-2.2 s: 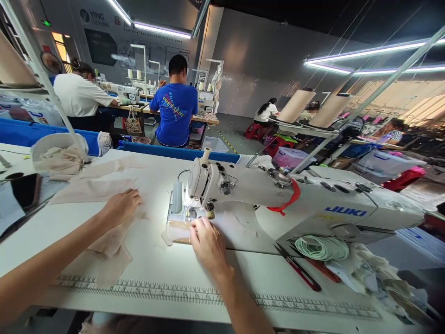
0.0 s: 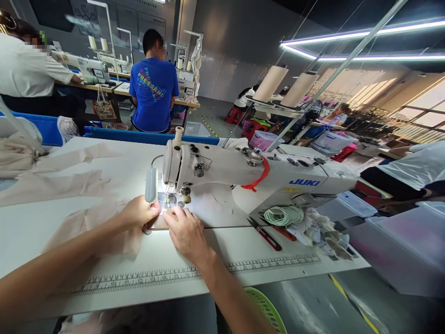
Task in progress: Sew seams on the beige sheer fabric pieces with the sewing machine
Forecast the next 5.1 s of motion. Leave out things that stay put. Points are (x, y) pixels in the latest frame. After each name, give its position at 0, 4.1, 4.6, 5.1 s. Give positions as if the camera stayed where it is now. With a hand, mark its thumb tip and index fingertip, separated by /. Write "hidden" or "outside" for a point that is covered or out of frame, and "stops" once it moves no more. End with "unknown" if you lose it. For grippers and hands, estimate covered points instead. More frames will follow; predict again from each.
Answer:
left hand: (155, 210)/(154, 214) (175, 295)/(182, 296) (198, 203)/(201, 198) (200, 204)/(199, 206)
right hand: (172, 225)/(165, 219) (217, 220)/(213, 221) (215, 206)/(214, 207) (215, 204)/(214, 206)

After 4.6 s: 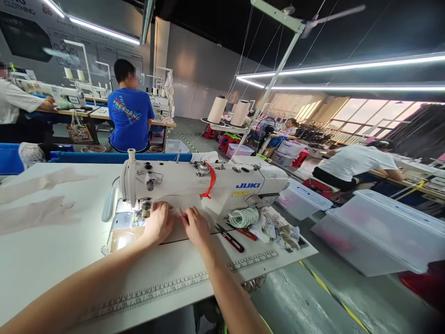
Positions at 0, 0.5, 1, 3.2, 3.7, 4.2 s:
beige sheer fabric piece: (33, 214) (33, 214) (33, 214) hidden (58, 266) (42, 271)
left hand: (169, 216)/(171, 211) (170, 216)/(169, 219) (138, 232)/(133, 238) unknown
right hand: (185, 217)/(184, 218) (185, 215)/(184, 218) (185, 218)/(184, 216) (135, 243)/(137, 248) (137, 241)/(134, 236) (135, 240)/(133, 235)

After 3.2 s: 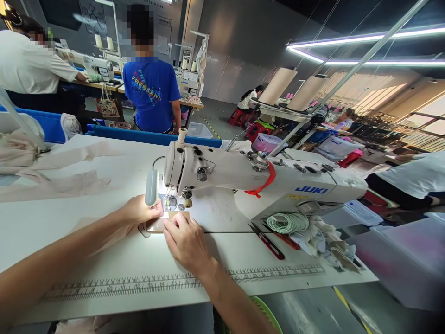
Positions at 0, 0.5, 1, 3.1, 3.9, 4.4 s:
beige sheer fabric piece: hidden (100, 234) (88, 237) hidden (100, 241) (72, 264)
right hand: (168, 229)/(169, 233) (169, 226)/(166, 221) (168, 226)/(165, 219) (174, 216)/(170, 216) (123, 230)/(131, 211) (157, 222)/(154, 228)

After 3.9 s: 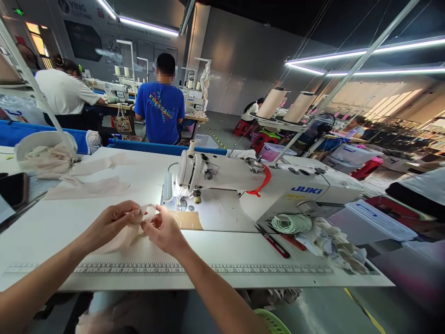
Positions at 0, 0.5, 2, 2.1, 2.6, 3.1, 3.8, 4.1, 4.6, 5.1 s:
beige sheer fabric piece: (125, 234) (102, 252) (106, 225) (104, 226) (100, 222) (115, 221) (113, 217) (112, 218) (109, 220) (107, 220)
left hand: (139, 210)/(141, 221) (126, 212)/(120, 220) (148, 208)/(144, 215) (148, 208)/(143, 215) (147, 201)/(143, 207) (172, 214)/(167, 217) (169, 214)/(168, 217) (168, 213)/(167, 218) (171, 228)/(178, 227) (175, 219)/(173, 221)
right hand: (146, 223)/(150, 209) (172, 220)/(169, 225) (179, 215)/(180, 224) (187, 217)/(186, 222) (176, 227)/(176, 225) (176, 227)/(178, 229) (186, 223)/(183, 225) (183, 225)/(179, 221) (183, 226)/(179, 223) (195, 215)/(189, 211)

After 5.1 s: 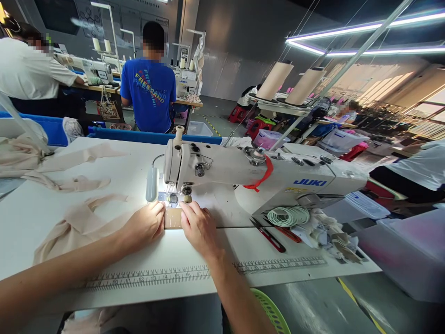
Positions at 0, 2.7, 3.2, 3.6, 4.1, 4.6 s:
left hand: (163, 217)/(162, 218) (70, 317)/(71, 330) (150, 313)/(163, 301) (186, 228)/(185, 209) (143, 204)/(138, 210) (106, 182)/(105, 187)
right hand: (185, 211)/(179, 207) (167, 303)/(164, 300) (219, 211)/(217, 211) (204, 220)/(203, 223) (168, 211)/(165, 216) (171, 212)/(166, 212)

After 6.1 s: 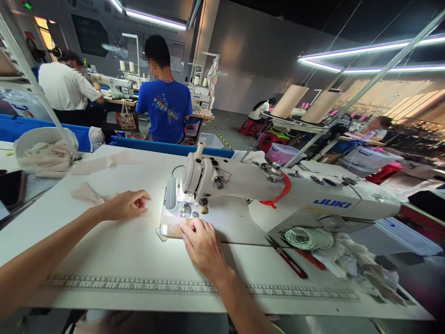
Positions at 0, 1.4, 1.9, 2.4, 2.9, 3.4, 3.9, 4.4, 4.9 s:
beige sheer fabric piece: (94, 198) hidden hidden (123, 220) (126, 219) (126, 218) (126, 219) (124, 218) hidden
right hand: (187, 232)/(181, 230) (180, 234)/(182, 237) (189, 231)/(187, 234) (183, 232)/(182, 230) (188, 227)/(184, 221) (196, 224)/(191, 222) (198, 211)/(195, 214) (198, 209)/(197, 216) (186, 223)/(183, 225)

